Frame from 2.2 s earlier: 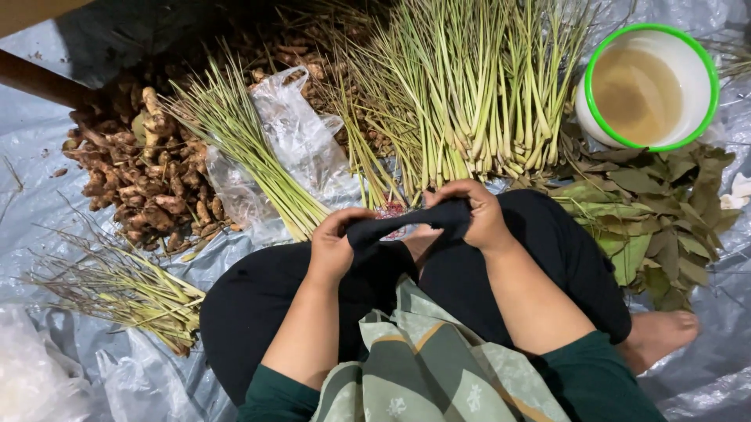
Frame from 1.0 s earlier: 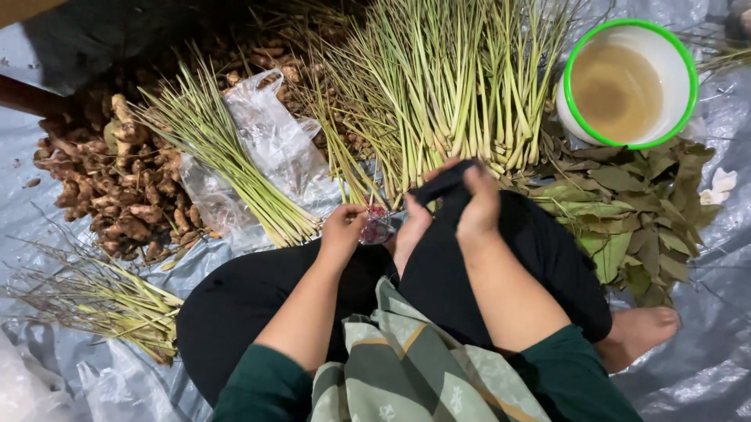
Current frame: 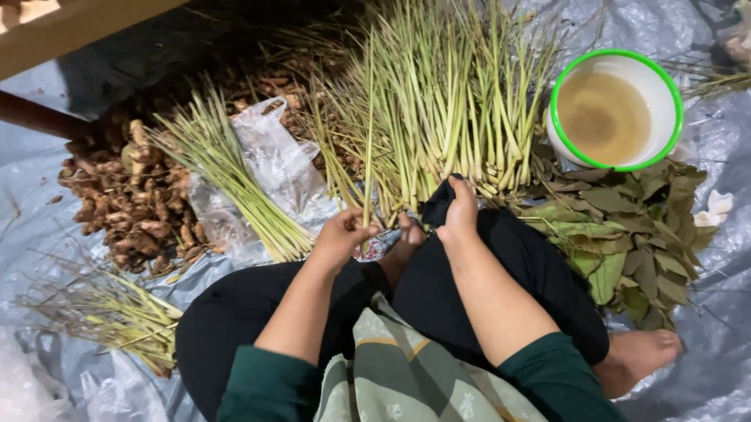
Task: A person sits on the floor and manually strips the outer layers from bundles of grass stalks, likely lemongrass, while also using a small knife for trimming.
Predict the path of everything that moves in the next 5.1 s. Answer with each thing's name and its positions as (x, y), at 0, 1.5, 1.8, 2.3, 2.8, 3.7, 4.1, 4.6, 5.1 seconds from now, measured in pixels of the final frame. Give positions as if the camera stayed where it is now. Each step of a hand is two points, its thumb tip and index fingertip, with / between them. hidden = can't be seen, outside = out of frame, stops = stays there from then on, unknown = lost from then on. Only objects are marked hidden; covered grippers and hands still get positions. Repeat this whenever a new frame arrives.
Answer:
black cloth: (438, 203) (409, 209) (412, 209) (396, 210) (374, 231) (370, 227) (370, 223) (370, 229) (372, 233)
single lemongrass stalk: (370, 135) (395, 174) (400, 177) (381, 174) (286, 182) (262, 188) (259, 196) (251, 182) (245, 192)
left hand: (376, 233)/(364, 216) (382, 256)/(378, 244) (383, 257)/(381, 244) (381, 256)/(379, 242) (361, 232)/(353, 223) (341, 224)/(341, 225) (357, 229)/(349, 223) (341, 222)/(338, 214) (346, 224)/(344, 219)
right hand: (454, 175)/(453, 181) (401, 188)/(400, 186) (403, 188)/(404, 188) (384, 219)/(385, 209) (368, 239)/(369, 224) (363, 234)/(363, 231) (360, 223)/(361, 211) (356, 229)/(354, 224) (362, 215)/(363, 214)

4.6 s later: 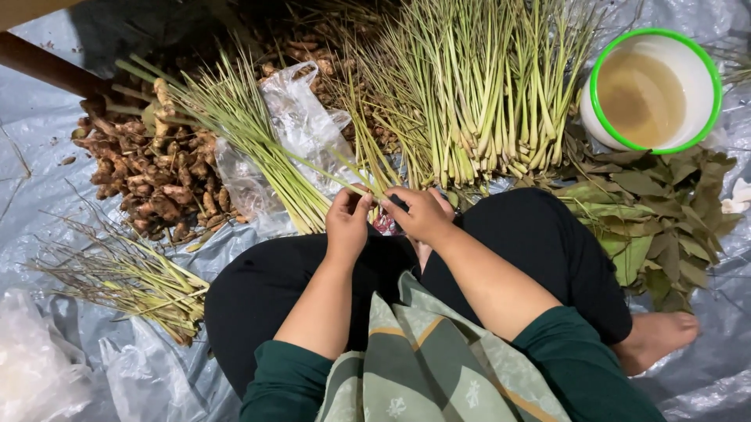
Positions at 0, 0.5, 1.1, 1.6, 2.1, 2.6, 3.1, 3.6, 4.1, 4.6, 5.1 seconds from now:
black cloth: (398, 205) (398, 210) (409, 202) (422, 203) (426, 184) (411, 208) (403, 205) (423, 192) (405, 202) (403, 187) (405, 208)
single lemongrass stalk: (282, 150) (275, 161) (276, 200) (258, 240) (284, 139) (277, 153) (273, 163) (277, 158) (312, 128) (337, 115) (348, 111)
left hand: (369, 196)/(367, 188) (377, 197)/(375, 192) (374, 200)/(370, 196) (354, 196)/(343, 200) (364, 197)/(359, 179) (364, 198)/(361, 178) (364, 192)/(359, 182) (361, 195)/(352, 176) (378, 201)/(374, 182) (391, 218)/(370, 174) (392, 214)/(383, 193)
right hand: (384, 204)/(383, 199) (389, 191)/(389, 190) (390, 188)/(389, 181) (434, 166)/(431, 166) (432, 150)/(437, 136) (390, 204)/(389, 201) (388, 204)/(389, 204) (437, 160)/(430, 153) (404, 177)/(396, 176) (399, 187)/(410, 181) (403, 182)/(399, 183)

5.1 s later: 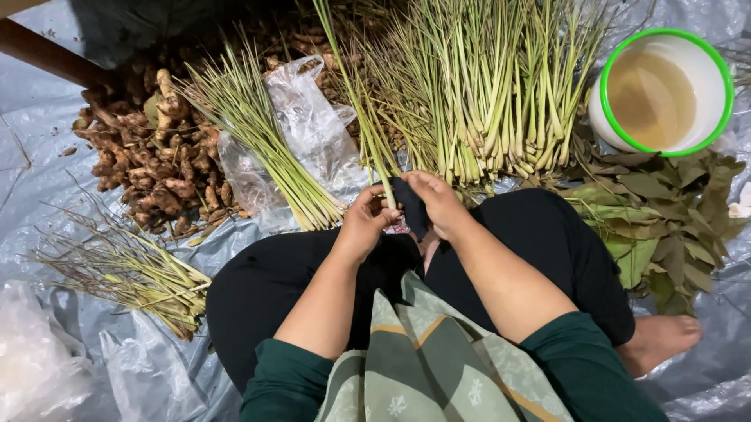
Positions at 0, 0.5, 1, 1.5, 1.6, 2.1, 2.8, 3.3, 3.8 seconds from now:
black cloth: (411, 205) (403, 199) (394, 213) (399, 198) (429, 177) (388, 205) (395, 203) (457, 150) (406, 184)
single lemongrass stalk: (356, 105) (380, 99) (398, 109) (439, 123) (456, 147) (419, 121) (431, 127) (468, 149) (425, 163)
left hand: (397, 211)/(388, 190) (397, 209)/(385, 198) (396, 214)/(379, 212) (407, 220)/(385, 214) (413, 234)/(393, 225) (391, 215)/(379, 215) (398, 221)/(383, 220) (412, 246)/(404, 217) (396, 212)/(399, 208)
right hand: (409, 179)/(405, 180) (405, 186)/(401, 180) (395, 193)/(390, 198) (418, 172)/(415, 177) (465, 152)/(444, 160) (388, 190)/(388, 191) (399, 183)/(405, 188) (471, 135)/(467, 138) (411, 171)/(414, 173)

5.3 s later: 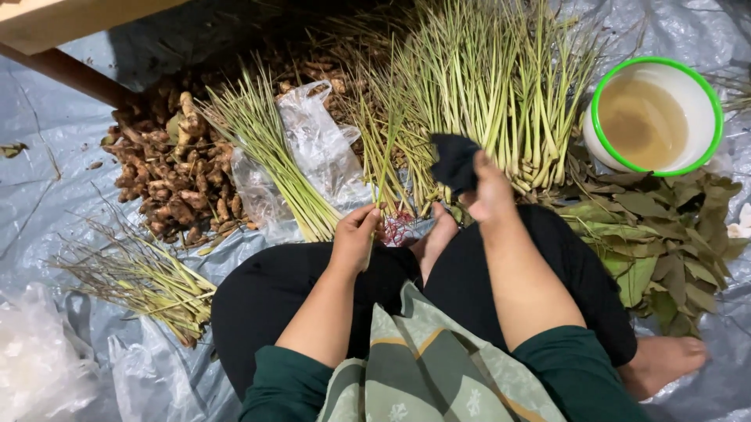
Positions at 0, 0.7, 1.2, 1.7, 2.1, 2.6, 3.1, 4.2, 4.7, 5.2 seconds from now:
black cloth: (454, 162) (407, 195) (441, 186) (475, 171) (508, 157) (402, 197) (411, 193) (453, 172) stops
single lemongrass stalk: (386, 158) (427, 175) (444, 179) (457, 189) (455, 196) (413, 182) (420, 186) (447, 188) stops
left hand: (378, 213)/(383, 209) (400, 226)/(401, 217) (407, 233)/(410, 226) (412, 238)/(418, 233) (410, 240)/(413, 234) (397, 228)/(393, 222) (405, 234)/(399, 227) (409, 241)/(405, 235) stops
right hand: (486, 144)/(475, 155) (420, 189)/(423, 179) (454, 163)/(456, 167) (501, 147)/(497, 155) (542, 139)/(532, 142) (427, 180)/(420, 182) (421, 181)/(426, 176) (468, 156)/(469, 160) (470, 156)/(469, 156) (474, 152)/(474, 156)

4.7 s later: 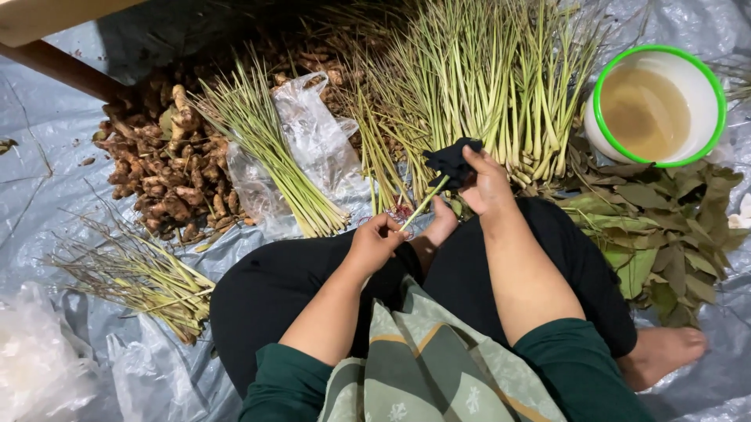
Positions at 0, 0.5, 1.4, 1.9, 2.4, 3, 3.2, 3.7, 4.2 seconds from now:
black cloth: (453, 163) (454, 162) (532, 134) (412, 179) (422, 181) (422, 178) (442, 170) (453, 165) (440, 178)
single lemongrass stalk: (444, 182) (444, 184) (440, 193) (413, 170) (437, 178) (434, 176) (441, 180) (402, 167) (409, 170)
left hand: (403, 237)/(399, 232) (406, 237)/(404, 231) (405, 237)/(403, 233) (397, 217)/(397, 215) (405, 228)/(408, 231) (403, 227)/(408, 232) (407, 230)/(409, 234) (385, 214)/(393, 220) (389, 216)/(395, 222)
right hand: (469, 148)/(469, 149) (473, 145)/(473, 148) (563, 130)/(549, 133) (439, 173)/(433, 161) (444, 166)/(439, 168) (441, 167)/(440, 163) (463, 155)/(463, 154) (471, 155)/(472, 142) (454, 164)/(452, 161)

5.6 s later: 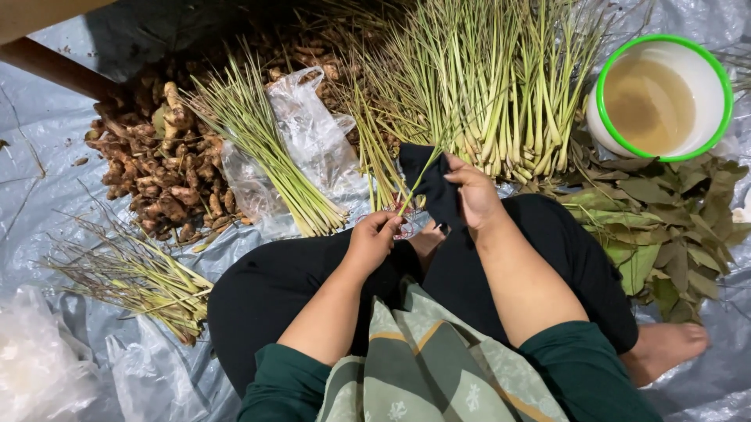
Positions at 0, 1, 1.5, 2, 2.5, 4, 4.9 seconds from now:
black cloth: (431, 179) (433, 183) (420, 178) (406, 217) (387, 214) (472, 157) (367, 212)
single lemongrass stalk: (424, 171) (429, 171) (414, 168) (331, 159) (329, 141) (452, 181) (320, 132)
left hand: (397, 219)/(402, 221) (402, 223)/(403, 223) (393, 217)/(398, 223) (375, 208)/(365, 191) (359, 201)/(356, 198) (412, 235)/(420, 240) (348, 191)/(350, 189)
right hand: (449, 174)/(437, 153) (441, 162)/(448, 157) (439, 178)/(438, 149) (409, 212)/(397, 187) (416, 199)/(413, 194) (496, 140)/(493, 142) (358, 218)/(357, 215)

